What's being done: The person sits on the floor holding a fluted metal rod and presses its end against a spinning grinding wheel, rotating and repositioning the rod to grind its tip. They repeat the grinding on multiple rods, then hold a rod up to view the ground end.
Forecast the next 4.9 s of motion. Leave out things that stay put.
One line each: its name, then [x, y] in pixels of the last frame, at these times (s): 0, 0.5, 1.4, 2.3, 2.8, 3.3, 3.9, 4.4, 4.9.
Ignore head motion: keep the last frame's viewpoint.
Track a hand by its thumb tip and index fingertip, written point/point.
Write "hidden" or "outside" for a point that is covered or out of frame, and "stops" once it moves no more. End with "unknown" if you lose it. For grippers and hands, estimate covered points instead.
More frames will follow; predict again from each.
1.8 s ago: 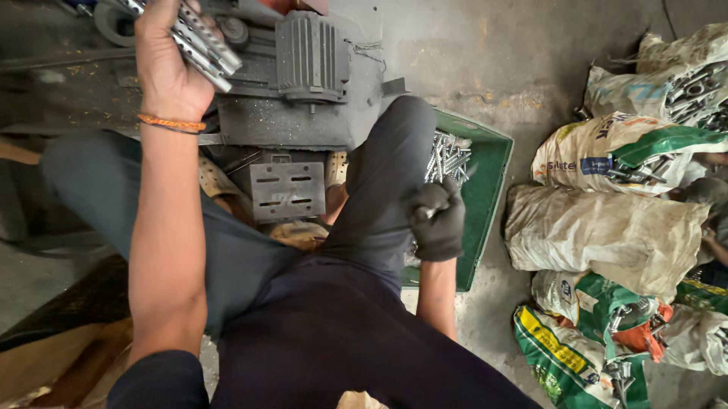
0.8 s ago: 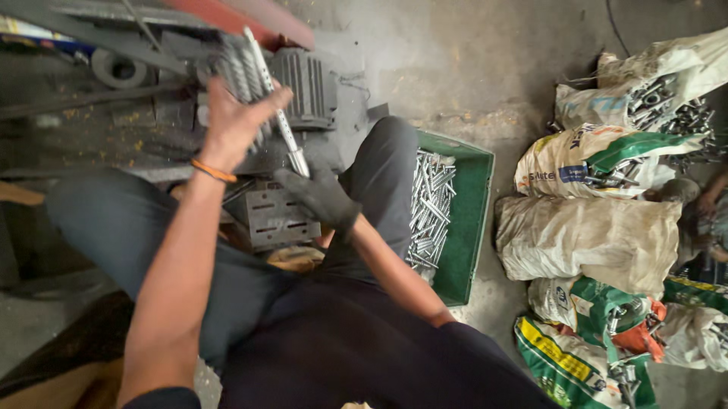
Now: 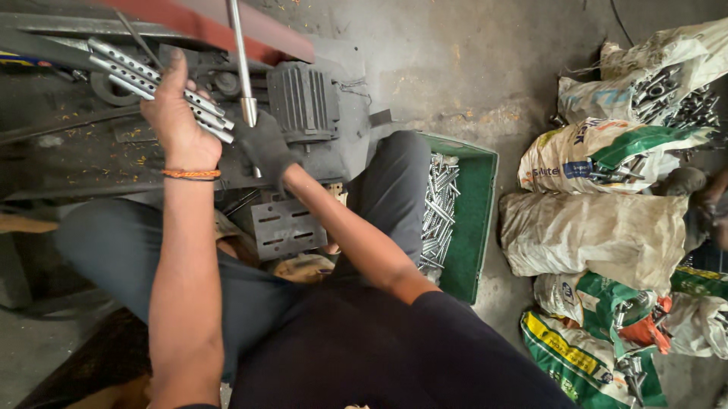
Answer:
bundle of perforated metal tubes: [162, 91] [151, 95] [149, 93] [151, 95] [153, 95] [148, 102] [150, 114] stops
steel holder rod with handle: [249, 112] [243, 112] [243, 114] [245, 95] [249, 79] [241, 75] [223, 54] [232, 50] [232, 46]
perforated metal tube: [239, 43] [234, 44] [236, 48] [239, 39] [241, 33] [235, 33] [220, 23] [223, 24] [227, 25]
left hand: [176, 53]/[175, 76] [162, 52]/[161, 73] [161, 52]/[161, 72] [164, 53]/[163, 72] [168, 55]/[164, 74] [165, 65]/[162, 89] [168, 79]/[163, 99] stops
right hand: [226, 112]/[233, 127] [221, 115]/[229, 126] [222, 120]/[230, 130] [220, 104]/[224, 117] [223, 81]/[225, 99] [209, 75]/[215, 99] [194, 59]/[196, 72] [201, 56]/[216, 75] [201, 51]/[218, 73]

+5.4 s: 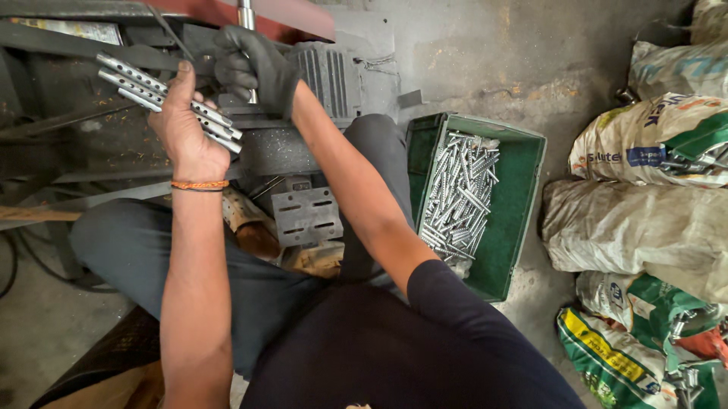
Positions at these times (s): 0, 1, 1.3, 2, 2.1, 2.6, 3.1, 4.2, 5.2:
bundle of perforated metal tubes: [169, 105] [173, 103] [173, 99] [169, 82] [168, 79] [207, 63] [202, 70] [246, 102] [186, 83]
steel holder rod with handle: [246, 19] [241, 22] [230, 30] [269, 91] [277, 97] [283, 95] [330, 165] [316, 158] [278, 100]
perforated metal tube: [245, 3] [237, 4] [225, 7] [251, 28] [262, 34] [258, 55] [224, 80] [270, 79] [260, 30]
left hand: [185, 64]/[183, 79] [192, 66]/[186, 84] [192, 63]/[188, 80] [190, 45]/[181, 62] [192, 45]/[177, 60] [207, 74]/[184, 50] [194, 77]/[176, 65] [284, 87]/[273, 84] [209, 46]/[202, 65]
right hand: [215, 28]/[237, 49] [212, 32]/[218, 52] [202, 37]/[226, 72] [248, 110]/[260, 123] [258, 112]/[269, 125] [278, 124]/[277, 108] [320, 184]/[318, 177] [300, 176]/[305, 179] [255, 103]/[265, 116]

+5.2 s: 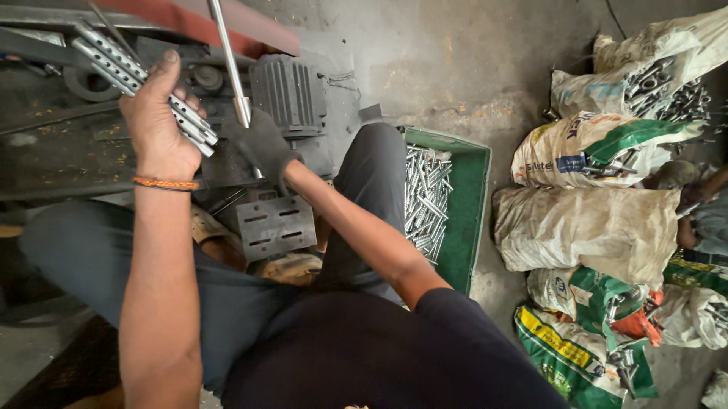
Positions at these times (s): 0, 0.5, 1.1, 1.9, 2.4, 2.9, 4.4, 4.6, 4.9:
bundle of perforated metal tubes: [146, 90] [140, 92] [140, 94] [138, 105] [136, 107] [141, 108] [143, 84] [158, 90] [164, 97]
steel holder rod with handle: [242, 111] [235, 91] [227, 54] [226, 43] [225, 43] [218, 41] [428, 165] [420, 197] [356, 188]
perforated metal tube: [224, 43] [221, 31] [219, 23] [222, 15] [223, 18] [214, 14] [457, 139] hidden hidden
left hand: [173, 54]/[163, 73] [168, 54]/[159, 73] [168, 59]/[161, 76] [167, 70]/[162, 80] [165, 72]/[160, 84] [167, 73]/[161, 91] [101, 34]/[132, 57] [106, 38]/[133, 56] [118, 38]/[131, 64]
right hand: [218, 114]/[228, 127] [212, 105]/[222, 118] [198, 65]/[194, 69] [191, 40]/[188, 59] [189, 39]/[184, 57] [184, 42]/[185, 59] [416, 155]/[421, 182] [431, 167]/[436, 187] [357, 199]/[342, 206]

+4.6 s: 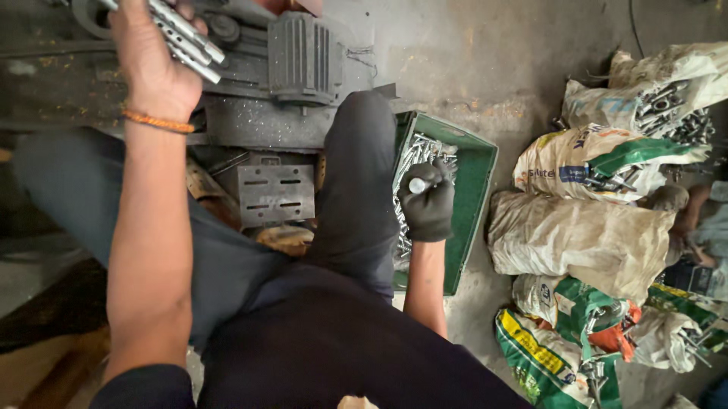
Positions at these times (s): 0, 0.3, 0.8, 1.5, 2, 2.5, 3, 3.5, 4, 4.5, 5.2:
bundle of perforated metal tubes: [171, 32] [176, 41] [187, 39] [202, 37] [175, 46] stops
steel holder rod with handle: [423, 184] [362, 164] [293, 173] [272, 86] [261, 67] [253, 74] stops
right hand: [438, 156]/[441, 176] [362, 175]/[345, 181] [284, 182]/[282, 185] [256, 96]/[256, 95] [234, 66]/[244, 79] [231, 75]/[236, 81] stops

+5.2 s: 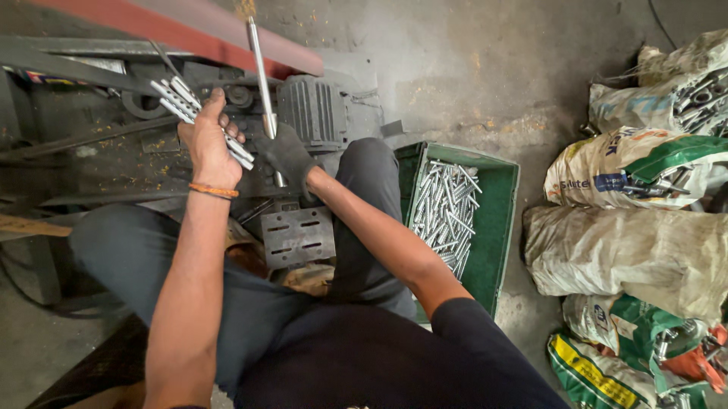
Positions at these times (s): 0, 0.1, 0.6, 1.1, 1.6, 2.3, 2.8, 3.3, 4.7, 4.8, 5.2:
bundle of perforated metal tubes: [202, 123] [201, 123] [196, 123] [192, 122] [191, 124] [184, 133] [181, 135] [182, 135] [183, 136] [183, 136] [187, 129]
steel holder rod with handle: [270, 126] [269, 125] [260, 115] [261, 98] [254, 84] [250, 63] [251, 61] [251, 62] [249, 64] [249, 65] [244, 78]
perforated metal tube: [258, 64] [258, 64] [251, 63] [256, 61] [249, 57] [248, 50] [249, 44] [249, 45] [246, 44] [245, 44] [236, 46]
left hand: [219, 91]/[215, 107] [217, 92]/[214, 107] [213, 89]/[211, 105] [210, 88]/[208, 104] [209, 91]/[206, 111] [201, 101]/[201, 116] [199, 103]/[198, 116] [199, 103]/[197, 116] [200, 103]/[198, 120] [201, 103]/[198, 119] [204, 97]/[202, 115]
right hand: [249, 131]/[255, 141] [248, 130]/[255, 140] [237, 123]/[243, 135] [239, 108]/[243, 124] [230, 89]/[237, 108] [222, 66]/[226, 84] [227, 67]/[235, 81] [226, 67]/[228, 84] [226, 67]/[229, 90] [224, 65]/[231, 90] [222, 88]/[223, 106]

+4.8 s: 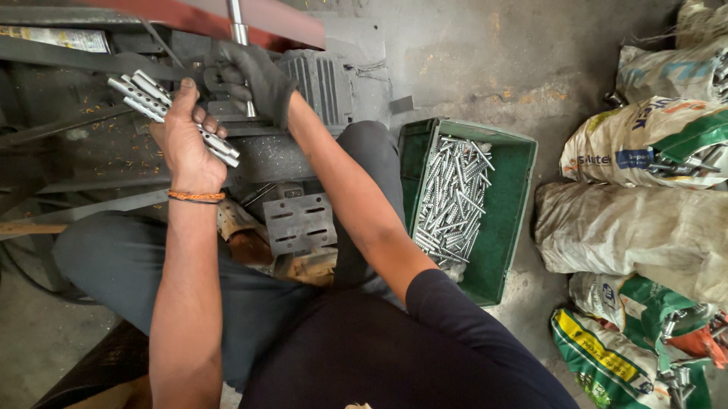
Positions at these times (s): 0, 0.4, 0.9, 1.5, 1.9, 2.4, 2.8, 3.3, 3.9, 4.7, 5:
bundle of perforated metal tubes: [174, 118] [178, 111] [174, 49] [207, 70] [149, 101] [179, 120] [255, 122] [178, 104] [174, 104] [169, 106] [167, 105]
steel holder rod with handle: [240, 35] [235, 51] [263, 79] [301, 149] [353, 195] [347, 184] [310, 158] [277, 97] [268, 104] [257, 71] [249, 50]
perforated metal tube: [234, 10] [224, 14] [233, 33] [233, 87] [156, 54] [188, 82] [258, 79] [257, 33] [252, 37] [246, 29] [242, 23]
left hand: [190, 81]/[189, 99] [193, 74]/[192, 95] [197, 55]/[180, 43] [200, 78]/[184, 53] [86, 59]/[117, 81] [138, 58]/[171, 89] [277, 98]/[281, 111] [201, 61]/[209, 80] [198, 62]/[201, 78] [187, 63]/[192, 77] [183, 61]/[189, 77]
right hand: [212, 37]/[221, 65] [212, 63]/[215, 84] [247, 105]/[245, 106] [297, 181]/[293, 166] [355, 207]/[342, 208] [337, 197]/[339, 192] [293, 175]/[298, 172] [252, 107]/[264, 110] [251, 113]/[262, 122] [234, 85]/[244, 96] [220, 63]/[225, 73]

